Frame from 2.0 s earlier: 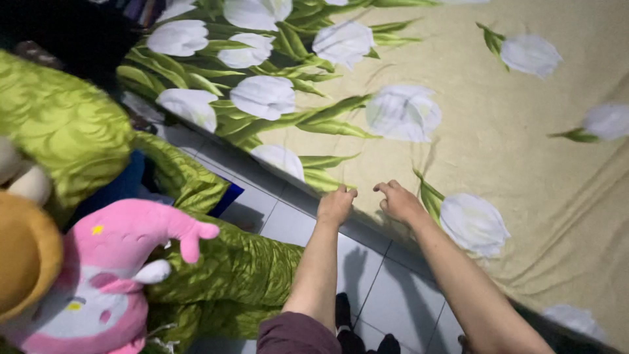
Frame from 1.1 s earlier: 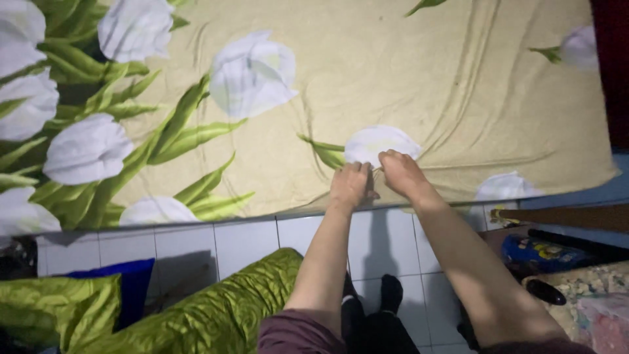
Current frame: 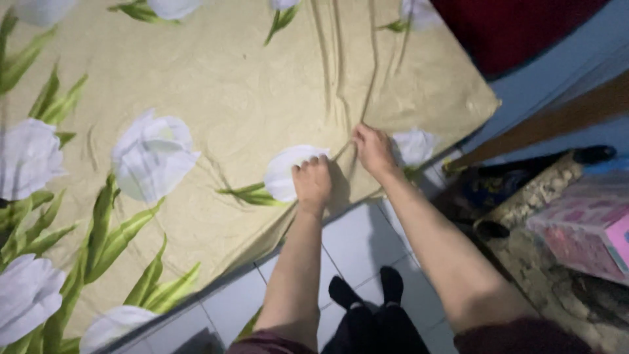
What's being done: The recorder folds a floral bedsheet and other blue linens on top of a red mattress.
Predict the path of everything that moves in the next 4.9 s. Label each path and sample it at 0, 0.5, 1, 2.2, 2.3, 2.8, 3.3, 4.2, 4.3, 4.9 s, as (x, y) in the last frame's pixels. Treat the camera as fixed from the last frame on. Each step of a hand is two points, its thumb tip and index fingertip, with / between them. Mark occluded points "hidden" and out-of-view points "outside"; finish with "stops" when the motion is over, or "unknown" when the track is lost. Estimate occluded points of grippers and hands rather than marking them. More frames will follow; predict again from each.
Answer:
tulip-print bedsheet: (197, 133) (336, 16) outside (44, 75) (8, 89) (30, 186) outside outside outside outside
left hand: (323, 169)/(322, 164) (387, 152)/(390, 140) (436, 135)/(436, 103) (170, 80)/(138, 59) (232, 105)/(215, 87) (267, 174)/(241, 170) (212, 250)/(208, 245) (145, 298)/(97, 304) (124, 298)/(69, 319) (4, 279)/outside
right hand: (354, 137)/(356, 134) (424, 128)/(436, 129) (446, 113)/(448, 116) (245, 88)/(262, 72) (245, 126)/(258, 104) (295, 180)/(301, 184) (182, 145)/(176, 144) (81, 191)/(69, 204) (74, 178)/(62, 187) (31, 206)/(26, 175)

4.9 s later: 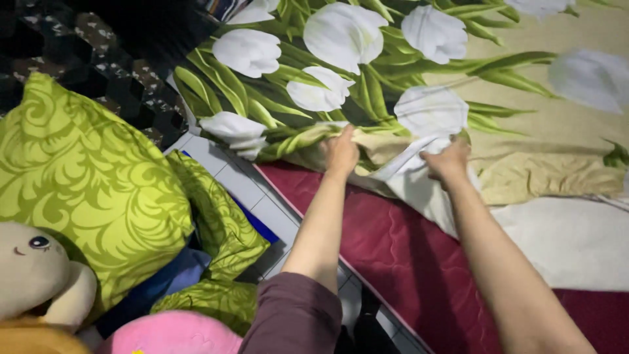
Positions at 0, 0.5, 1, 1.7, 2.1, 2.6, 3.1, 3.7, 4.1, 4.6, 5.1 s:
tulip-print bedsheet: (432, 98) (424, 73) (424, 2) outside outside outside outside outside (339, 20) (318, 47) outside
left hand: (350, 143)/(353, 127) (357, 141)/(354, 102) (317, 97)/(306, 56) (313, 59)/(305, 56) (317, 51)/(316, 53) (342, 14)/(339, 9) (310, 5)/outside outside (264, 30)/(280, 26) (255, 53)/(267, 53) (274, 19)/(279, 19)
right hand: (420, 149)/(443, 135) (394, 128)/(387, 119) (479, 17)/(482, 9) (419, 67)/(422, 61) (404, 39)/(401, 36) (387, 45)/(389, 42) (344, 37)/(345, 33) (317, 33)/(326, 31) (265, 78)/(281, 54) (261, 92)/(261, 95) outside

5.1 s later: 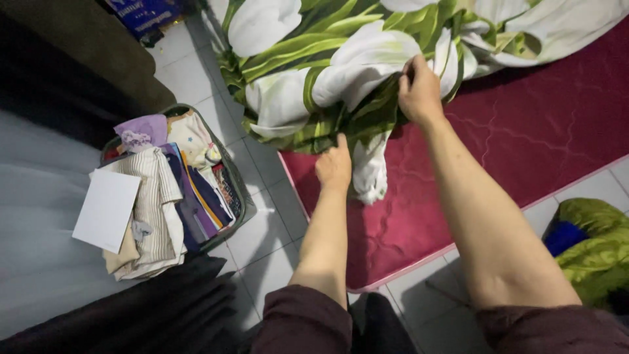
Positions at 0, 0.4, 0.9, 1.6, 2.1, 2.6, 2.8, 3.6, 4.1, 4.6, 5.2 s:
tulip-print bedsheet: (403, 54) (407, 36) outside outside outside outside outside outside outside outside outside
left hand: (340, 152)/(340, 147) (339, 111)/(340, 77) (362, 26)/outside outside outside outside outside outside outside outside outside
right hand: (406, 73)/(409, 67) (423, 72)/(424, 78) (394, 30)/(394, 9) outside outside outside outside outside outside outside outside

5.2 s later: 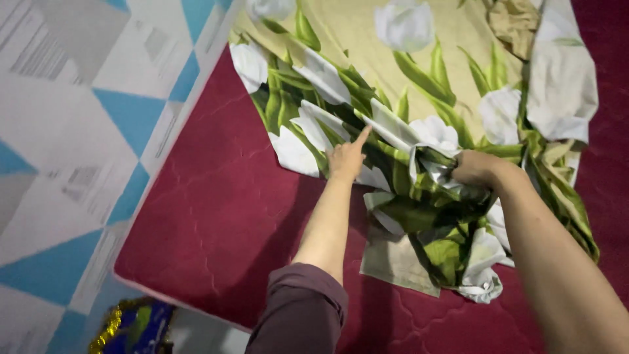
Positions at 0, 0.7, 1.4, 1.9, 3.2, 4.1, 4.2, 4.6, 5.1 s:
tulip-print bedsheet: (432, 118) (457, 109) (471, 91) (482, 98) (470, 118) (463, 131) (461, 132) (469, 143) (474, 147)
left hand: (363, 161)/(373, 128) (411, 135)/(414, 134) (398, 74)/(374, 69) (412, 105)/(415, 100) (420, 143)/(376, 127) (443, 159)/(417, 140) (447, 185)/(421, 141) (459, 191)/(451, 136) (442, 184)/(442, 139)
right hand: (449, 177)/(449, 178) (501, 178)/(508, 170) (449, 122)/(430, 119) (453, 159)/(438, 151) (431, 187)/(415, 184) (473, 150)/(473, 145) (479, 149)/(492, 132) (452, 191)/(453, 183) (470, 161)/(483, 146)

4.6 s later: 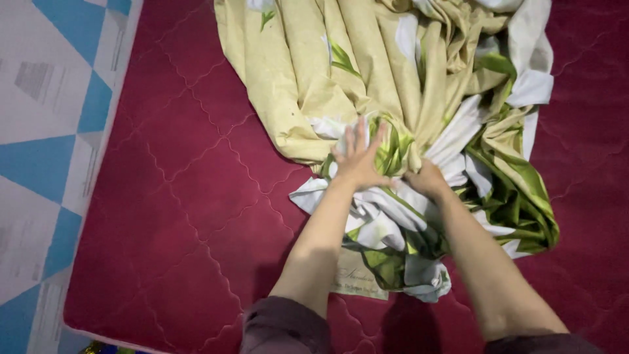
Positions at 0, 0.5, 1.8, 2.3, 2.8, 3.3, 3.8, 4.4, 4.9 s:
tulip-print bedsheet: (408, 118) (415, 121) (438, 149) (524, 210) outside outside outside outside outside
left hand: (399, 178)/(379, 116) (385, 170)/(376, 119) (475, 192)/(475, 99) (580, 164)/(605, 99) outside outside outside outside outside
right hand: (403, 174)/(406, 162) (414, 138)/(430, 116) (506, 143)/(501, 110) (569, 261)/(612, 182) outside outside outside outside outside

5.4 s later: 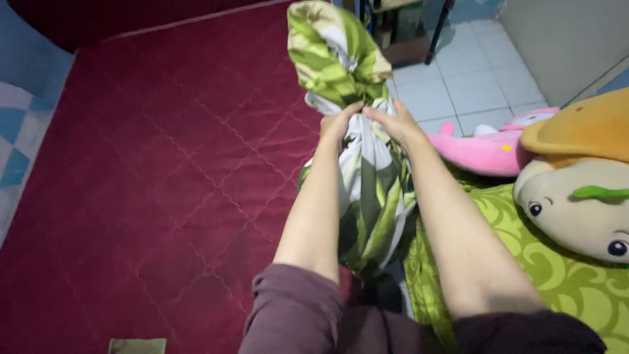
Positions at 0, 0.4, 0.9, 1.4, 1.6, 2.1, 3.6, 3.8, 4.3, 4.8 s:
tulip-print bedsheet: (359, 138) (348, 143) (347, 162) (380, 138) (386, 117) (425, 129) (453, 153) (463, 160) (464, 167) (463, 148)
left hand: (359, 107)/(345, 119) (353, 105)/(350, 115) (354, 125)/(350, 125) (399, 86)/(396, 102) (409, 68)/(419, 88) (452, 105)/(446, 104) (463, 140)/(460, 145) (467, 147)/(472, 150) (471, 150)/(478, 158) (465, 161)/(471, 167)
right hand: (363, 115)/(376, 101) (352, 108)/(370, 105) (363, 138)/(372, 144) (410, 110)/(413, 128) (426, 103)/(427, 124) (469, 108)/(461, 131) (472, 140)/(465, 179) (468, 136)/(471, 185) (454, 168)/(468, 187) (452, 172)/(467, 186)

